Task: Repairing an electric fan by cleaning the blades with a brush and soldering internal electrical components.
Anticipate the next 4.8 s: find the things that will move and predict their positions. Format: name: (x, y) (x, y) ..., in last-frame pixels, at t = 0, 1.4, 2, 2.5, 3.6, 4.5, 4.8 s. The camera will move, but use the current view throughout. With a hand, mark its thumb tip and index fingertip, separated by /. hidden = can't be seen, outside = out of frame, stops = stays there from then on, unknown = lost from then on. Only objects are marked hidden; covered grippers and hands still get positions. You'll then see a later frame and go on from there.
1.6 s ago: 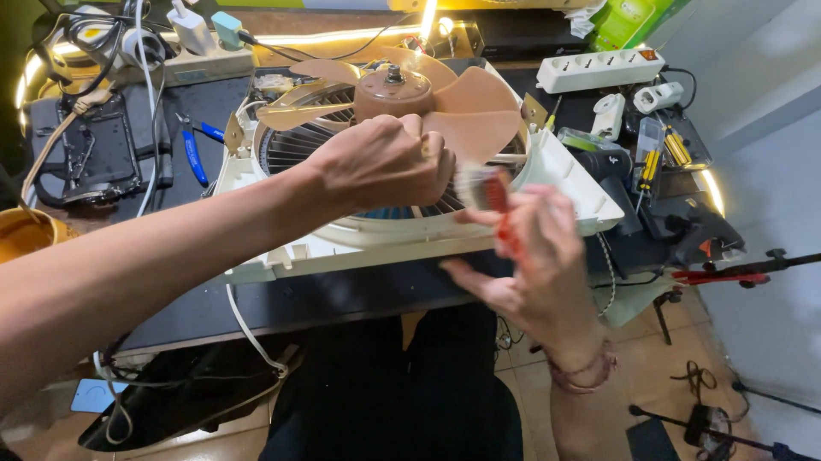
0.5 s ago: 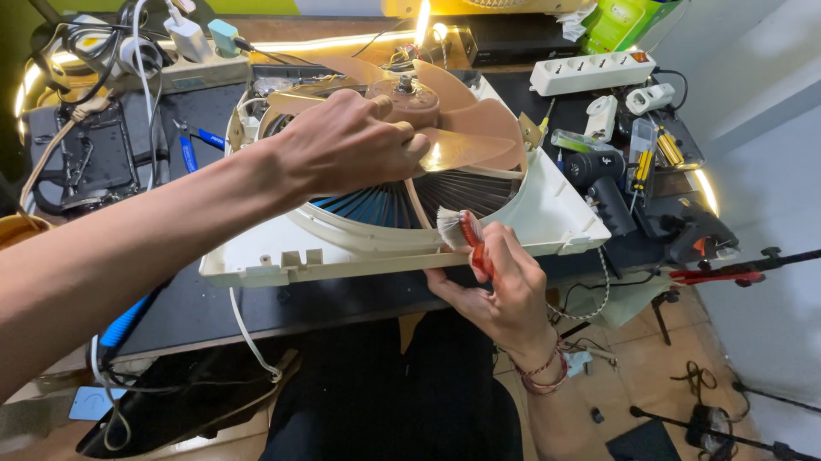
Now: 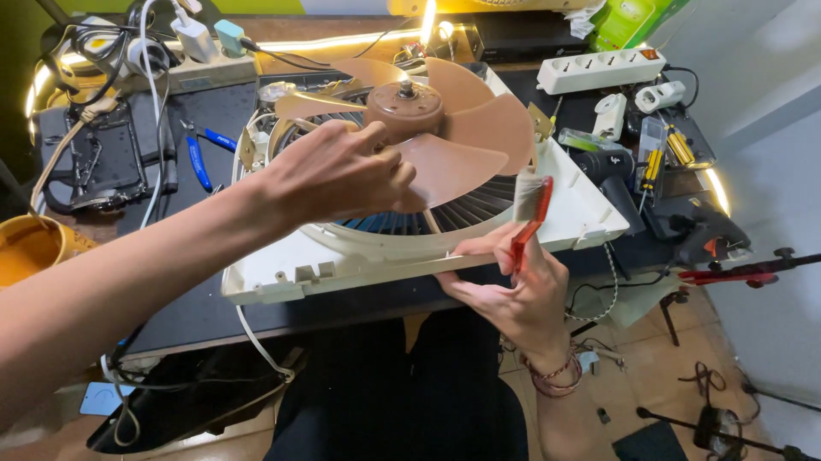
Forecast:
red toothbrush: (530, 228) (518, 227) (484, 247) (510, 235) (442, 172) (438, 149) (462, 142)
white box fan with brown blades: (408, 173) (406, 174) (407, 185) (399, 190) (391, 177) (388, 169) (391, 170)
left hand: (386, 174)/(378, 175) (405, 165)/(397, 161) (391, 206)/(394, 210) (385, 261)/(400, 222) (394, 189)/(376, 116) (387, 186)/(369, 110) (388, 187)/(371, 111)
right hand: (449, 259)/(506, 279) (441, 263)/(494, 285) (444, 289)/(481, 298) (449, 301)/(497, 289) (448, 184)/(457, 193) (442, 161)/(451, 169) (471, 154)/(474, 160)

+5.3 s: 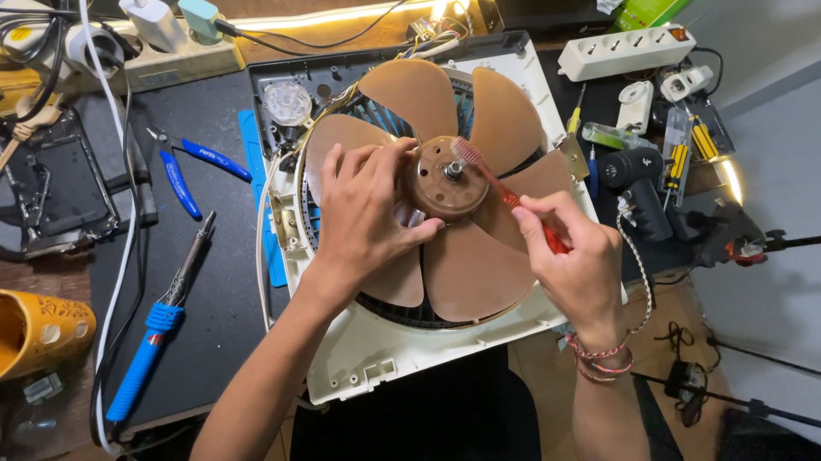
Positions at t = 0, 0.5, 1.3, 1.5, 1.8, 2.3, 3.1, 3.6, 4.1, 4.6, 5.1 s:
red toothbrush: (508, 196) (536, 189) (513, 191) (522, 232) (473, 204) (527, 209) (477, 213) (503, 243) (501, 267) (527, 300) (550, 260)
right hand: (519, 213)/(524, 216) (546, 199)/(545, 200) (523, 200)/(527, 207) (533, 245)/(534, 252) (482, 217)/(486, 221) (538, 222)/(536, 229) (489, 227)/(494, 234) (518, 252)/(518, 259) (511, 283)/(513, 274) (548, 320)/(538, 308) (559, 276)/(560, 271)

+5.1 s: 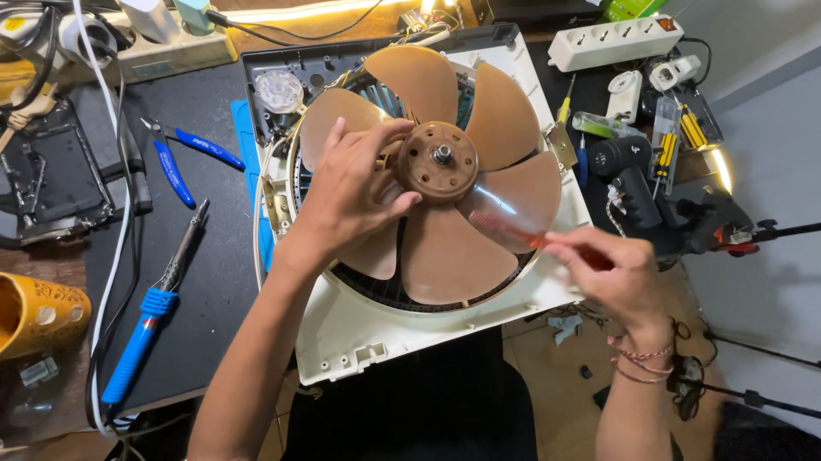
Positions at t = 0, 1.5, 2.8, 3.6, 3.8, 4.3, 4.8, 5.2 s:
red toothbrush: (536, 239) (558, 252) (573, 137) (587, 182) (612, 192) (637, 220) (681, 265) (724, 274)
left hand: (412, 200)/(412, 127) (420, 204)/(435, 133) (414, 202)/(428, 130) (411, 198)/(429, 128) (412, 199)/(431, 129) (447, 213)/(473, 137) (640, 204)/(625, 192) (641, 213)/(639, 205)
right hand: (544, 255)/(546, 251) (571, 261)/(569, 260) (586, 140)/(587, 145) (599, 192)/(602, 193) (630, 200)/(627, 198) (662, 234)/(633, 237) (710, 285)/(684, 283) (746, 290)/(724, 287)

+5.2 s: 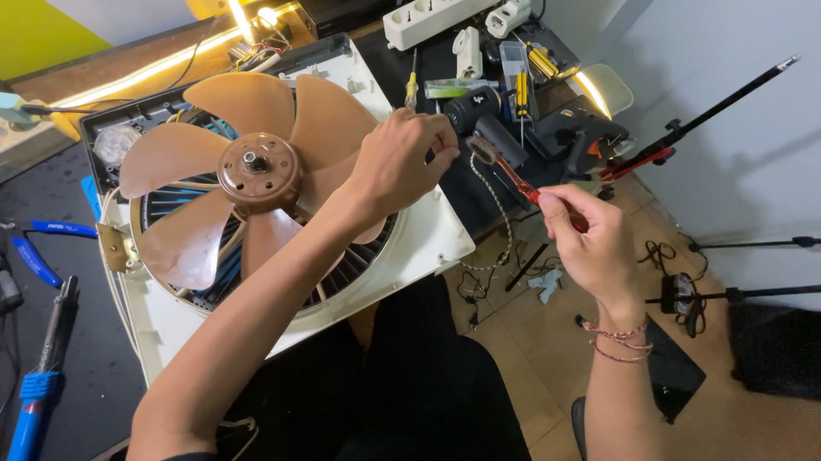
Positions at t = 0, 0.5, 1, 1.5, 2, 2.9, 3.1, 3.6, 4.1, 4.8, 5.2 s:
blue soldering iron: (40, 387) (40, 387) (40, 387) (40, 387) (40, 376) (171, 283) (260, 250) (305, 236) (293, 240) (317, 248) (326, 258)
left hand: (450, 157)/(448, 150) (359, 226)/(353, 184) (26, 410)/(9, 379) outside outside outside (1, 359)/(16, 397) (14, 321)/(22, 351) (95, 322)/(78, 303) (136, 347)/(104, 328) (145, 336)/(104, 315)
right hand: (545, 196)/(531, 201) (444, 191)/(457, 147) (181, 338)/(147, 328) (10, 445)/outside (45, 433)/(47, 436) (158, 344)/(184, 340) (282, 288)/(278, 253) (345, 269)/(315, 244) (325, 281)/(299, 261) (351, 290)/(316, 274) (363, 301)/(328, 285)

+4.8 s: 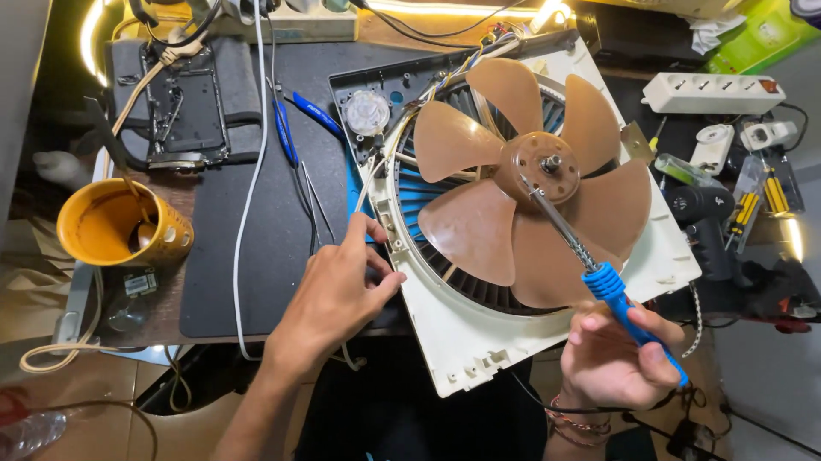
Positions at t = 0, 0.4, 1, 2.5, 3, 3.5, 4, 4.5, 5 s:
white box fan with brown blades: (516, 199) (520, 201) (522, 201) (534, 208) (560, 201) (592, 185) (608, 184) (601, 176) (601, 176)
blue soldering iron: (604, 283) (609, 296) (603, 303) (550, 298) (597, 300) (648, 285) (685, 298) (572, 280) (558, 263)
white fan power cord: (361, 202) (361, 202) (361, 202) (361, 202) (361, 202) (361, 202) (361, 202) (361, 202) (409, 239)
left hand: (402, 279)/(382, 245) (414, 273)/(382, 233) (435, 291)/(414, 288) (446, 308)/(459, 263) (487, 306)/(496, 259) (538, 291)/(536, 244) (569, 276)/(547, 265) (462, 178)/(452, 175) (468, 173)/(461, 175)
right hand: (648, 348)/(633, 318) (664, 367)/(648, 337) (666, 384)/(652, 359) (553, 377)/(554, 357) (608, 385)/(609, 351) (663, 351)/(660, 320) (701, 374)/(699, 342) (597, 345)/(595, 321) (570, 315)/(571, 291)

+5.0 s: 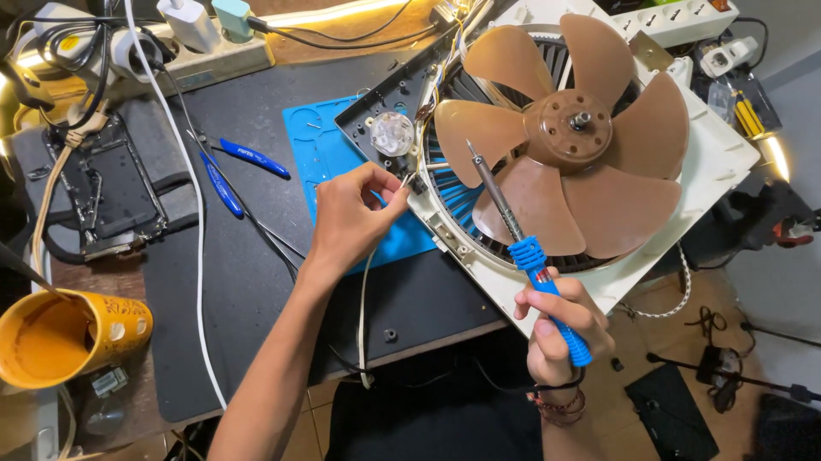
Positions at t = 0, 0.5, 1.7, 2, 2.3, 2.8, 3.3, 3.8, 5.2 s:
blue soldering iron: (527, 255) (490, 249) (468, 206) (429, 127) (405, 74) (387, 94) (389, 93) (386, 96) (398, 108)
white fan power cord: (367, 269) (352, 265) (357, 261) (355, 262) (348, 257) stops
left hand: (405, 192)/(400, 196) (370, 169)/(364, 172) (379, 167)/(372, 166) (367, 161)/(365, 152) (358, 156)/(357, 151) (359, 151)/(358, 148) (362, 154)/(358, 152) (360, 156)/(358, 153) (333, 140)/(336, 141)
right hand: (539, 324)/(534, 300) (506, 311)/(498, 291) (488, 266)/(478, 254) (398, 182)/(423, 186) (375, 138)/(397, 133) (363, 145)/(379, 151) (367, 140)/(376, 148) (364, 143)/(378, 151) (375, 156)/(385, 165)

